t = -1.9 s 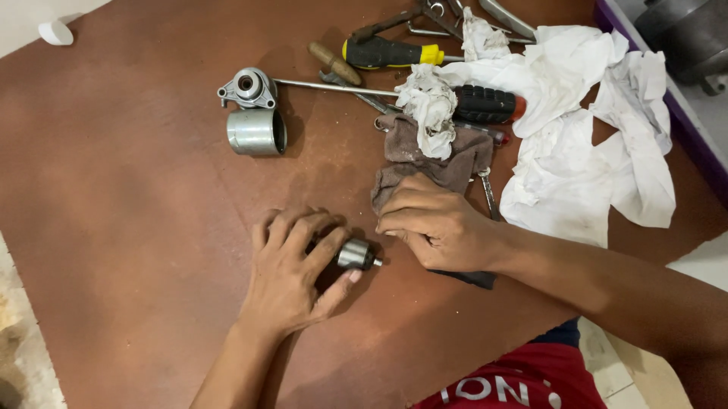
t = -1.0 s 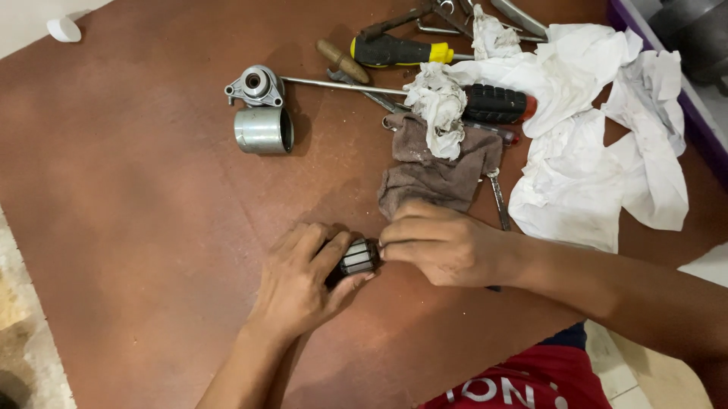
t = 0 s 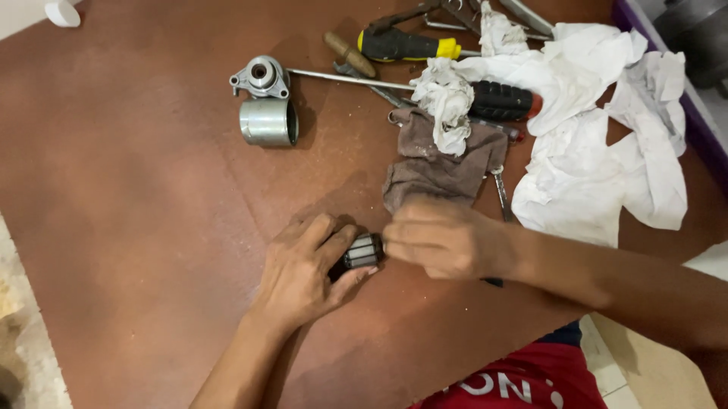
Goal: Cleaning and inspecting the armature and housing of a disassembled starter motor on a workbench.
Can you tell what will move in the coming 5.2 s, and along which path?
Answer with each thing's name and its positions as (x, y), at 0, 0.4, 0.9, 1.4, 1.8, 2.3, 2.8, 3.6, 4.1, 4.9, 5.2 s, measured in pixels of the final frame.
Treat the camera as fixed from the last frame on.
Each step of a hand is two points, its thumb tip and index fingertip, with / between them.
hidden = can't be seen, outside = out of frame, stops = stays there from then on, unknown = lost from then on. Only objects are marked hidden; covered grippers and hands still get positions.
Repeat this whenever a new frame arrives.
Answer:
left hand: (373, 267)/(359, 231) (374, 269)/(358, 231) (371, 268)/(357, 230) (371, 270)/(358, 237) (373, 269)/(358, 235) (371, 269)/(358, 233) (374, 269)/(360, 233) (370, 269)/(357, 230) (367, 255)/(354, 215) stops
right hand: (412, 255)/(381, 248) (401, 256)/(378, 252) (412, 247)/(378, 252) (392, 237)/(376, 242) (408, 230)/(368, 245) (400, 231)/(373, 251) (401, 227)/(366, 245) (410, 223)/(389, 228) (400, 226)/(389, 228) (401, 233)/(390, 234) (400, 230)/(394, 232)

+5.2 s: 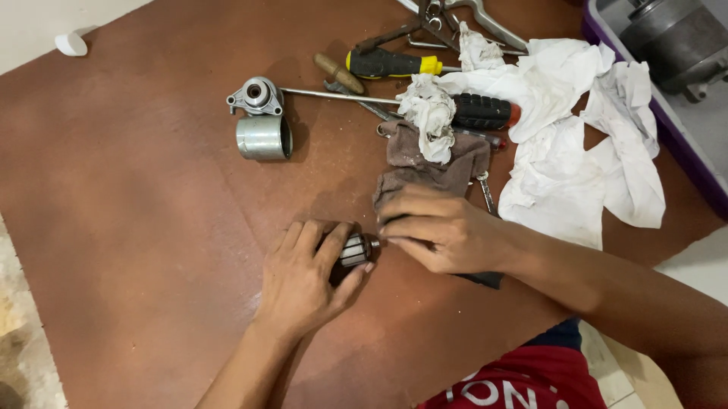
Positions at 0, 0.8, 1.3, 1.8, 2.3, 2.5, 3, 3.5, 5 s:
starter motor armature: (353, 250) (349, 243) (345, 238) (352, 248) (352, 253) (345, 245) (331, 229) (331, 233) (320, 217)
cylindrical metal motor housing: (264, 137) (264, 137) (264, 137) (264, 137) (264, 137) (264, 137) (264, 137) (264, 137) (375, 280)
crumpled dirty white tissue: (428, 115) (428, 109) (401, 157) (364, 239) (369, 243) (382, 199) (389, 162) (393, 169) (393, 169)
left hand: (364, 264)/(350, 223) (364, 257)/(342, 226) (360, 251)/(337, 218) (364, 256)/(344, 223) (365, 262)/(345, 226) (361, 253)/(336, 221) (347, 239)/(320, 215) (351, 246)/(319, 211) (336, 230)/(307, 204)
right hand: (390, 234)/(384, 236) (442, 131)/(434, 126) (423, 176)/(419, 176) (372, 244)/(370, 238) (375, 248)/(370, 247) (398, 190)/(399, 188) (396, 229)/(379, 215) (317, 183)/(325, 170) (402, 287)/(399, 290)

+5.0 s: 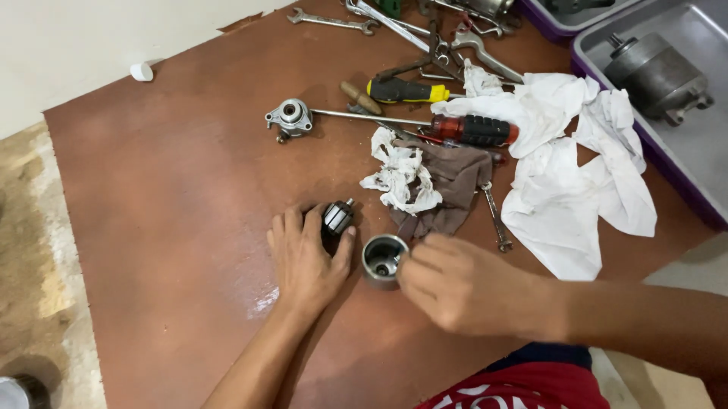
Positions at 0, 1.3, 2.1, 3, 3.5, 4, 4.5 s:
starter motor armature: (336, 218) (337, 220) (338, 221) (338, 221) (308, 210) (295, 207) (294, 206)
cylindrical metal motor housing: (384, 260) (380, 294) (377, 296) (394, 282) (382, 262) (374, 260) (363, 261)
left hand: (349, 230)/(325, 206) (350, 230)/(325, 208) (351, 231)/(326, 209) (352, 231)/(325, 208) (319, 216)/(314, 219) (299, 212)/(312, 220) (295, 210)/(311, 220)
right hand: (408, 271)/(406, 274) (407, 313)/(405, 314) (404, 309)/(399, 309) (424, 298)/(419, 294) (401, 273)/(397, 268) (389, 284)/(387, 260) (365, 284)/(358, 243)

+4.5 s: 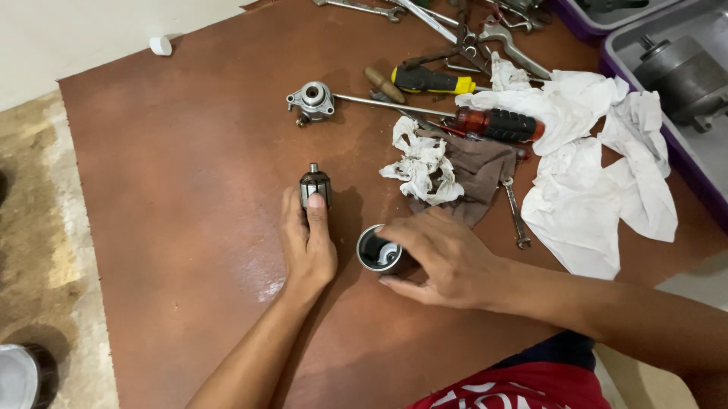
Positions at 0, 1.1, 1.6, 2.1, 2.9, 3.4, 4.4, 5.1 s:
starter motor armature: (315, 191) (299, 192) (305, 194) (344, 211) (366, 224) (376, 230) (375, 236) (375, 248)
cylindrical metal motor housing: (382, 250) (332, 166) (350, 157) stops
small brownish sandpaper piece: (429, 217) (429, 217) (432, 208) (435, 199) (418, 222) (411, 218) (411, 215) (413, 225)
left hand: (317, 195)/(330, 206) (299, 196)/(319, 190) (301, 200)/(324, 201) (339, 219)/(359, 207) (376, 233)/(374, 220) (389, 242)/(372, 216) (403, 245)/(376, 200) (389, 254)/(358, 244)
right hand: (382, 274)/(379, 231) (348, 179)/(328, 146) (425, 227)/(423, 218) (426, 183)/(419, 173) (393, 199)/(379, 186) (389, 211)/(388, 209) (387, 211)/(388, 208) (380, 224)/(390, 230)

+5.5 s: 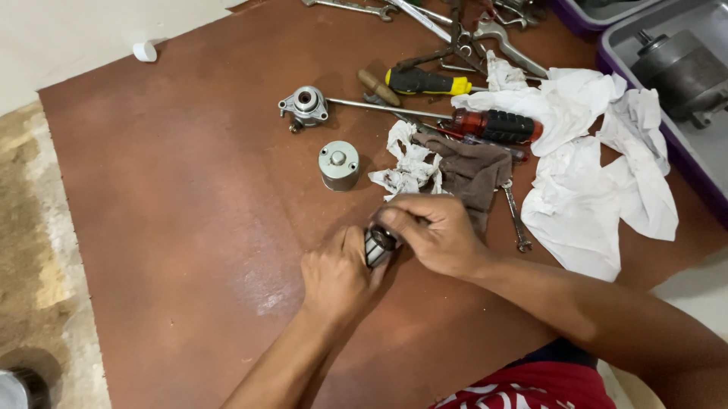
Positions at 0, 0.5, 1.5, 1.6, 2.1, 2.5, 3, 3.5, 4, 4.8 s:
starter motor armature: (378, 247) (367, 241) (379, 269) (381, 273) (379, 271) (377, 259) (378, 263) (378, 267) stops
small brownish sandpaper piece: (400, 223) (401, 224) (429, 231) (431, 230) (431, 235) (429, 245) (426, 253) (425, 258) hidden hidden
left hand: (389, 261)/(358, 250) (382, 254)/(354, 244) (400, 290)/(372, 260) (397, 293)/(372, 261) (390, 289)/(373, 253) (388, 281)/(376, 234) (398, 283)/(388, 238) (398, 283)/(388, 239) (406, 294)/(372, 252) (400, 285)/(371, 256)
right hand: (384, 209)/(376, 222) (393, 214)/(382, 210) (411, 231)/(402, 228) (412, 231)/(406, 230) (418, 240)/(405, 232) (417, 244)/(405, 240) (414, 249)/(401, 245) (412, 254)/(396, 252) (411, 255)/(393, 251) (412, 256)/(387, 261)

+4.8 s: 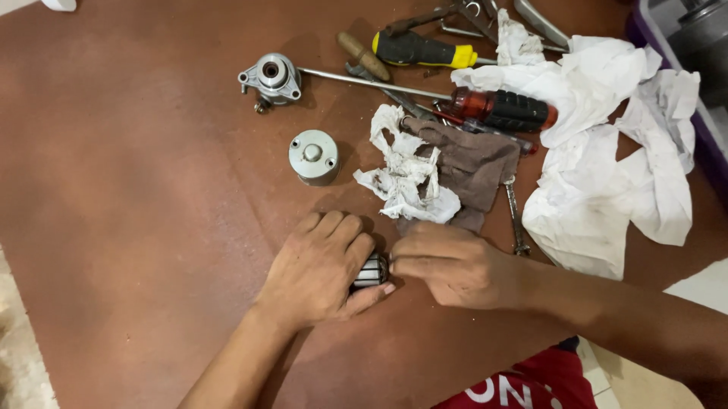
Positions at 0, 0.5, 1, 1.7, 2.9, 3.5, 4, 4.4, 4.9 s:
right hand: (408, 259)/(379, 267) (417, 254)/(379, 260) (418, 270)/(382, 270) (410, 258)/(381, 258) (409, 266)/(383, 274) (410, 268)/(379, 269) (416, 271)/(386, 270) (425, 299)/(391, 283) (407, 254)/(380, 266)

